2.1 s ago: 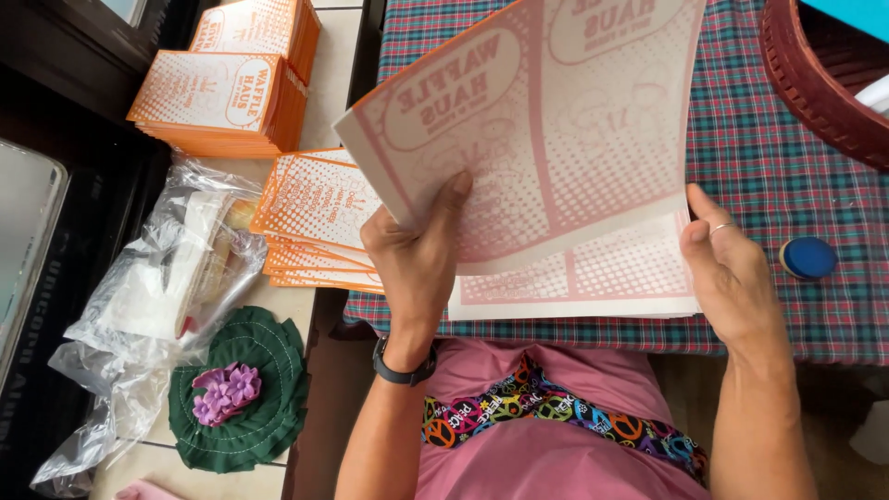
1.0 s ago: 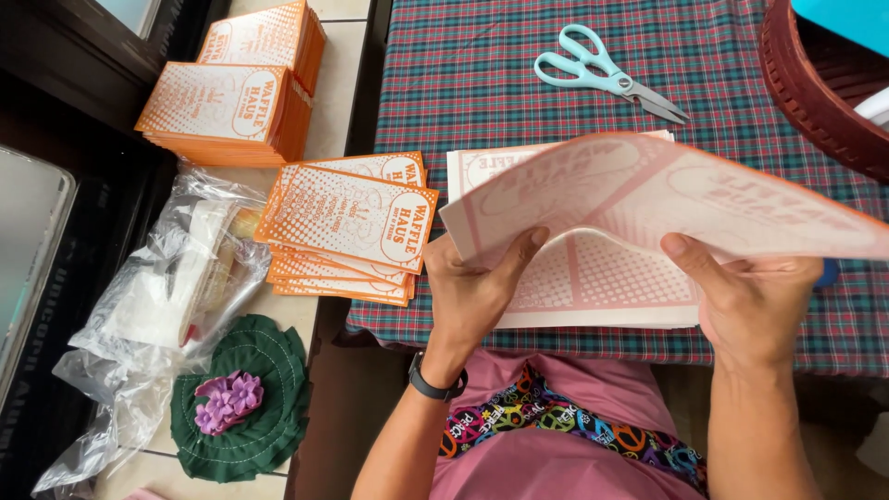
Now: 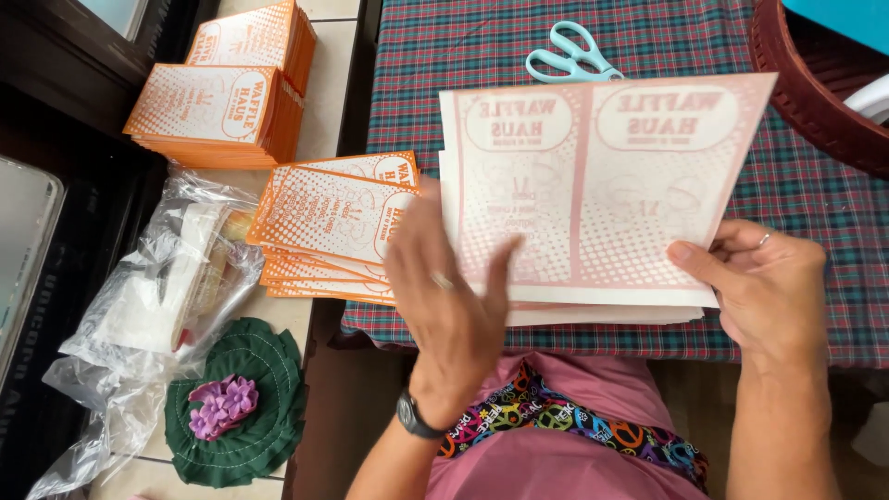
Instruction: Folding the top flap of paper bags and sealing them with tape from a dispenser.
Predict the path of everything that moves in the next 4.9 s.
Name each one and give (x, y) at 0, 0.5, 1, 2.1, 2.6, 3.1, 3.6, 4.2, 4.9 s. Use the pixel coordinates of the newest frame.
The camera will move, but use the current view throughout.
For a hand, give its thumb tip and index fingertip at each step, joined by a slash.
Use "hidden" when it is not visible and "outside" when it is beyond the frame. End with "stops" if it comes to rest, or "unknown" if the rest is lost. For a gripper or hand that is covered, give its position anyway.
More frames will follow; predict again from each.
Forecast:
printed Waffle Haus paper sheet: (583, 194) (570, 196) (568, 213) (570, 211) stops
left hand: (520, 240)/(432, 201) (540, 318)/(558, 289) (556, 302)/(563, 291) (487, 301)/(481, 296) (487, 288)/(476, 294) (485, 287)/(469, 299) (486, 289)/(470, 303) (482, 293)/(450, 288) (513, 295)/(506, 313)
right hand: (674, 251)/(688, 229) (669, 252)/(676, 235) (586, 298)/(593, 285) (587, 288)/(584, 297) (580, 293)/(583, 285) stops

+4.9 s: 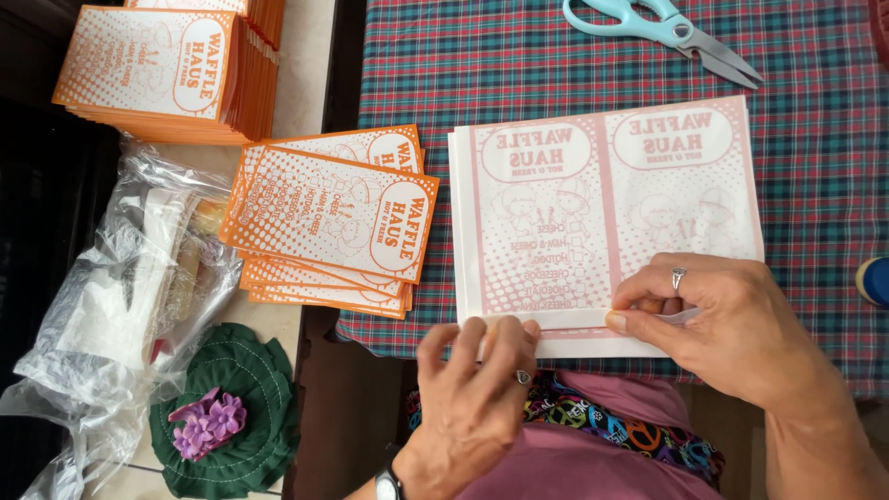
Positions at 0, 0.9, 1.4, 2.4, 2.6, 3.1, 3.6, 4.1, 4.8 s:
small round blue-lidded jar: (875, 281) (875, 281) (875, 281) (875, 281) (875, 281) (875, 281) (875, 281) (881, 286) (671, 332)
left hand: (534, 339)/(523, 357) (542, 368)/(615, 325) (544, 359)/(644, 325) (548, 366)/(647, 327) (527, 359)/(635, 326) (529, 353)/(657, 328) (537, 356)/(652, 328) (536, 355)/(653, 328) (562, 364)/(648, 325)
right hand: (610, 322)/(615, 314) (659, 322)/(673, 316) (659, 317)/(663, 310) (673, 324)/(695, 318) (664, 326)/(687, 323) (677, 325)/(710, 314) (744, 312)/(741, 296) (852, 285)/outside (648, 361)/(662, 336)

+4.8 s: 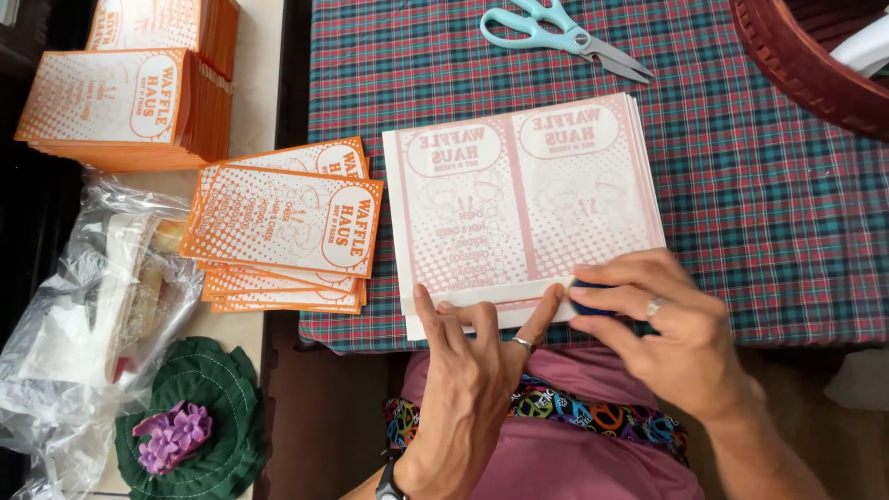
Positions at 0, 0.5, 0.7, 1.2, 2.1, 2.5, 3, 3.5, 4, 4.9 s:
printed Waffle Haus paper sheet: (518, 206) (518, 205) (516, 203) (522, 205) (553, 200) (552, 199) (550, 208) stops
small round blue-lidded jar: (593, 297) (635, 284) (594, 291) (587, 295) (583, 303) (554, 301) (507, 298) (529, 309) (394, 283) (369, 294)
left hand: (498, 334)/(564, 288) (476, 345)/(528, 291) (481, 341)/(508, 295) (528, 355)/(514, 292) (545, 364)/(541, 295) (533, 362)/(502, 286) (533, 364)/(513, 289) (549, 335)/(530, 304) (408, 297)/(388, 274) (382, 309)/(380, 291)
right hand: (568, 321)/(574, 294) (613, 306)/(618, 283) (567, 315)/(574, 295) (559, 320)/(566, 296) (553, 325)/(567, 290) (527, 330)/(535, 283) (495, 308)/(497, 266) (551, 319)/(542, 301) (552, 312)/(542, 300) (551, 311)/(540, 301)

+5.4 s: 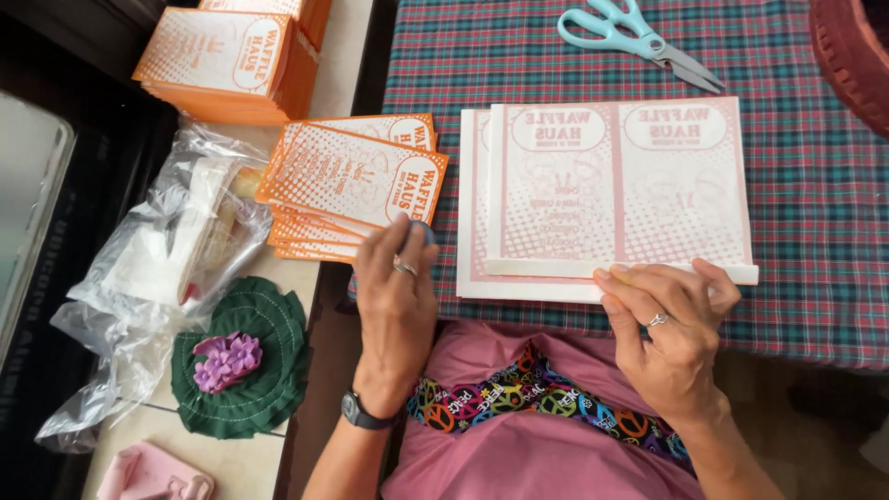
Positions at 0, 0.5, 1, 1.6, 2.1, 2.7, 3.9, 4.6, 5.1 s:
printed Waffle Haus paper sheet: (617, 190) (616, 187) (619, 189) (613, 198) (591, 194) (600, 170) stops
small round blue-lidded jar: (418, 236) (436, 251) stops
left hand: (430, 249)/(420, 226) (418, 274)/(449, 242) (494, 281)/(486, 292) (512, 306)/(512, 306) (532, 300)/(548, 285) (609, 291)/(589, 325) (672, 273)/(642, 271) (661, 267)/(651, 261) (666, 264)/(658, 256)
right hand: (606, 290)/(597, 277) (604, 291)/(596, 276) (596, 293)/(594, 277) (586, 283)/(567, 281) (662, 272)/(656, 271) (694, 281)/(697, 279) (700, 277)/(707, 278) (690, 276)/(705, 284) (694, 272)/(711, 284)

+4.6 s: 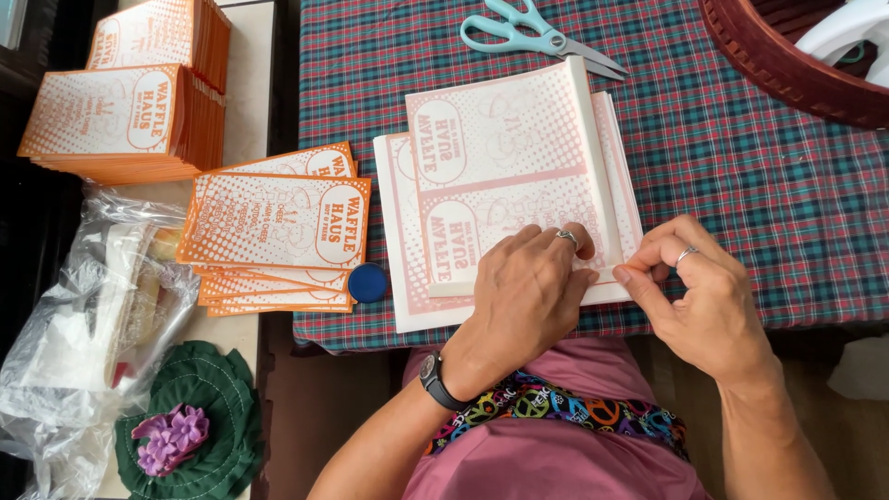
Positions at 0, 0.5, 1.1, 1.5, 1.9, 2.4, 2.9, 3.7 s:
left hand: (588, 265)/(578, 261) (592, 263)/(582, 256) (592, 267)/(588, 229) (581, 286)/(567, 252) (555, 271)/(529, 282) (484, 285)/(458, 291) (449, 289)/(436, 300) (438, 289)/(423, 293)
right hand: (618, 269)/(632, 275) (621, 264)/(638, 275) (645, 293)/(628, 294) (636, 302)/(619, 290) (598, 307)/(582, 285) (583, 308)/(577, 282) (592, 303)/(549, 288) (584, 302)/(549, 287)

